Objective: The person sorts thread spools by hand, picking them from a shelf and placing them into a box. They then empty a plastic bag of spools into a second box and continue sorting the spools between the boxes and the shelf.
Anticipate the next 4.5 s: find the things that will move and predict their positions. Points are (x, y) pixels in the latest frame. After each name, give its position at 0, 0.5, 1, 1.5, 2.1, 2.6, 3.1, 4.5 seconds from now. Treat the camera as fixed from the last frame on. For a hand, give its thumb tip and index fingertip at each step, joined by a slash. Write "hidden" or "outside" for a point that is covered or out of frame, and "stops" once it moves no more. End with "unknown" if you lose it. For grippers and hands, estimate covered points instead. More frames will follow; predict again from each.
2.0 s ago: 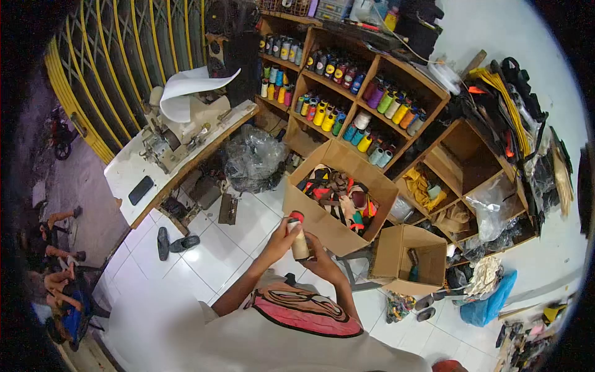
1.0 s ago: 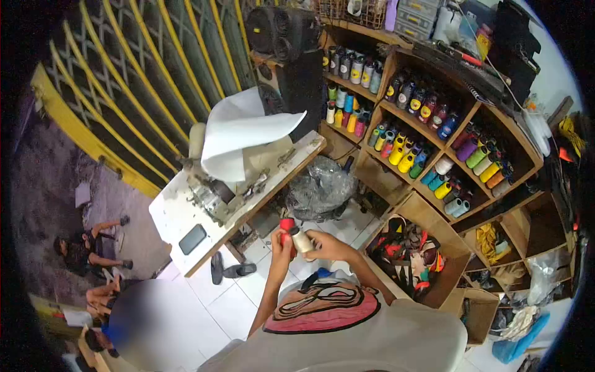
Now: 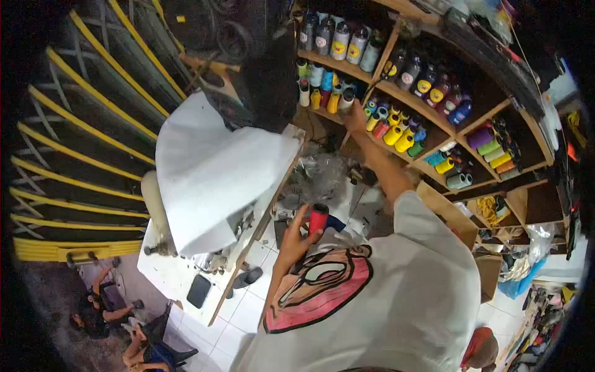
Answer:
cream thread spool: (347, 99) (348, 90) (350, 82) (350, 82) hidden hidden hidden hidden
red thread spool: (318, 220) (314, 155) (310, 135) (326, 123) (341, 86) (338, 86) (339, 85) (365, 108)
left hand: (321, 234)/(306, 206) (320, 191)/(303, 173) (320, 168)/(299, 155) (327, 143)/(314, 127) (325, 183)/(328, 178) (318, 192)/(321, 187) (317, 197)/(320, 192) (360, 262)/(364, 256)
right hand: (342, 111)/(350, 100) (351, 80)/(353, 74) (329, 132)/(324, 123) (331, 147)/(330, 134) (337, 89)/(346, 86) (331, 88)/(334, 84) (332, 89)/(336, 87) (372, 246)/(383, 231)

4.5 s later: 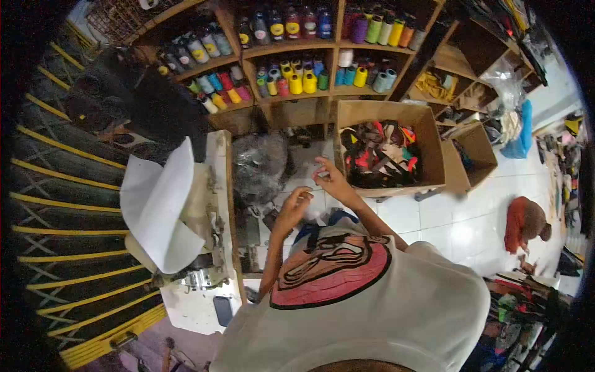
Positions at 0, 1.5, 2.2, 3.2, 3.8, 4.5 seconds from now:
teal thread spool: hidden (496, 161) hidden hidden (468, 159) (503, 176)
brown thread spool: hidden (459, 145) (459, 145) (457, 153) (470, 159) (504, 197)
left hand: (308, 198)/(311, 191) (495, 190)/(495, 187) (469, 160)/(467, 156) (462, 158)/(453, 151) (476, 161)/(464, 154) (508, 209)/(500, 189)
right hand: (313, 178)/(315, 161) (509, 217)/(509, 214) (480, 144)/(476, 144) (460, 162)/(458, 161) (471, 152)/(470, 149) (511, 173)/(505, 164)

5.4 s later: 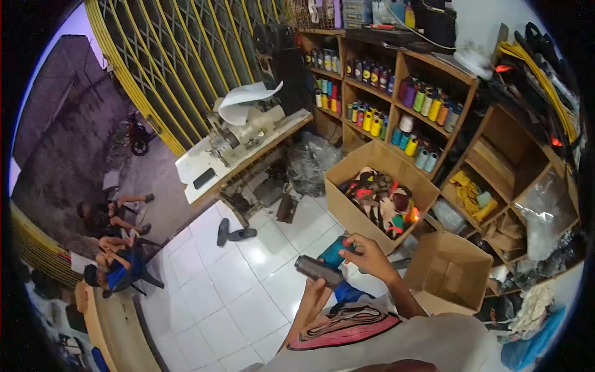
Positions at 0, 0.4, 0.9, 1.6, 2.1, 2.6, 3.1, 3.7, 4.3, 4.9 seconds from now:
teal thread spool: (335, 252) (310, 196) (304, 155) (292, 115) (322, 90) hidden hidden (342, 93) stops
brown thread spool: (318, 272) (292, 214) (289, 181) (265, 138) (270, 132) (283, 122) (280, 126) (296, 121) (315, 107) (318, 88)
left hand: (323, 280)/(322, 261) (291, 220)/(295, 204) (288, 181)/(294, 174) (264, 139)/(268, 132) (272, 130)/(270, 127) (286, 119)/(282, 118) (284, 122)/(279, 120) (294, 118)/(294, 119) (302, 116)/(304, 115) (292, 129)/(295, 130)
right hand: (342, 254)/(345, 247) (327, 196)/(325, 175) (304, 160)/(307, 149) (288, 116)/(298, 109) (321, 90)/(325, 86) (339, 91)/(342, 88) (339, 92)/(342, 87) (301, 115)/(304, 114) (309, 102)/(317, 100) (311, 85)/(316, 83)

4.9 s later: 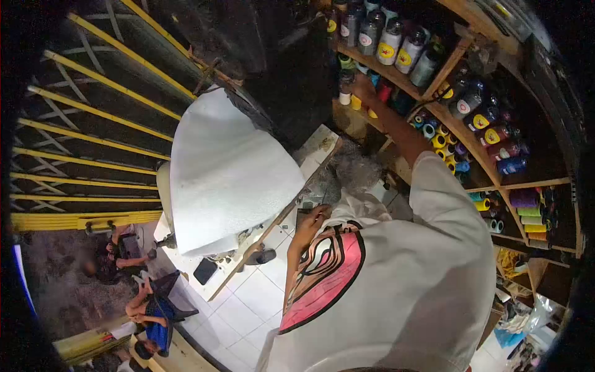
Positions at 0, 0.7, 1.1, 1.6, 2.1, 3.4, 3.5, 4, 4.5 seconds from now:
left hand: (323, 215)/(327, 208) (324, 216)/(326, 207) (324, 216)/(326, 207) (322, 219)/(326, 212) (309, 267)/(317, 260) (396, 361)/(400, 357) outside/(405, 370) outside outside
right hand: (340, 85)/(345, 72) (344, 80)/(350, 74) (343, 92)/(356, 70) (360, 178)/(364, 166) (349, 233)/(361, 219) outside/(397, 367) outside outside outside

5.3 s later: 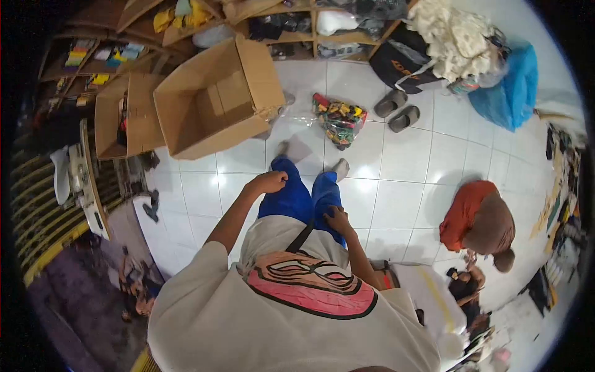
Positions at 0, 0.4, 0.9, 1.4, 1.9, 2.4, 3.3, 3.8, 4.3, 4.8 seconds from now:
clear plastic bag of spools: (337, 120) (337, 120) (337, 117) (336, 135) (355, 75) (283, 74) (244, 81) (256, 90) (237, 87) (180, 84)
left hand: (284, 184)/(286, 180) (297, 148)/(295, 152) (316, 120)/(317, 121) (351, 143)/(350, 139) (299, 325)/(305, 320) (175, 123)/(169, 114) (160, 100)/(161, 91) (161, 110)/(160, 111) (203, 113)/(206, 110) (173, 157)/(171, 152)
right hand: (323, 217)/(330, 205) (331, 217)/(340, 205) (339, 204)/(347, 198) (374, 191)/(367, 191) (357, 164)/(337, 150) (328, 76)/(311, 67) (260, 64)/(253, 67) (263, 51)/(261, 60) (176, 59)/(185, 68) (95, 82)/(106, 81)

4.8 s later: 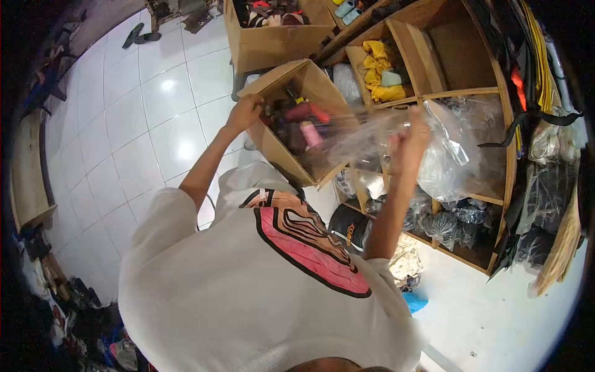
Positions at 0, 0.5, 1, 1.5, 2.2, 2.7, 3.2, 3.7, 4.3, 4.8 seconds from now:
clear plastic bag of spools: (358, 144) (428, 166) (431, 241) (396, 194) (368, 201) (366, 233) (372, 260) (449, 274) (402, 173) (401, 162)
left hand: (257, 106)/(261, 101) (300, 124)/(298, 78) (367, 224)/(385, 215) (368, 160)/(385, 156) (334, 194)/(379, 175) (341, 222)/(356, 211) (329, 221)/(345, 214) (411, 299)/(466, 248) (391, 168)/(414, 153) (391, 155)/(427, 147)
right hand: (413, 111)/(404, 116) (529, 229)/(528, 209) (495, 287)/(485, 266) (443, 231)/(464, 239) (370, 221)/(380, 211) (370, 248)/(381, 226) (379, 302)/(388, 274) (397, 266)/(412, 249) (422, 206)/(440, 194) (387, 169)/(403, 151)

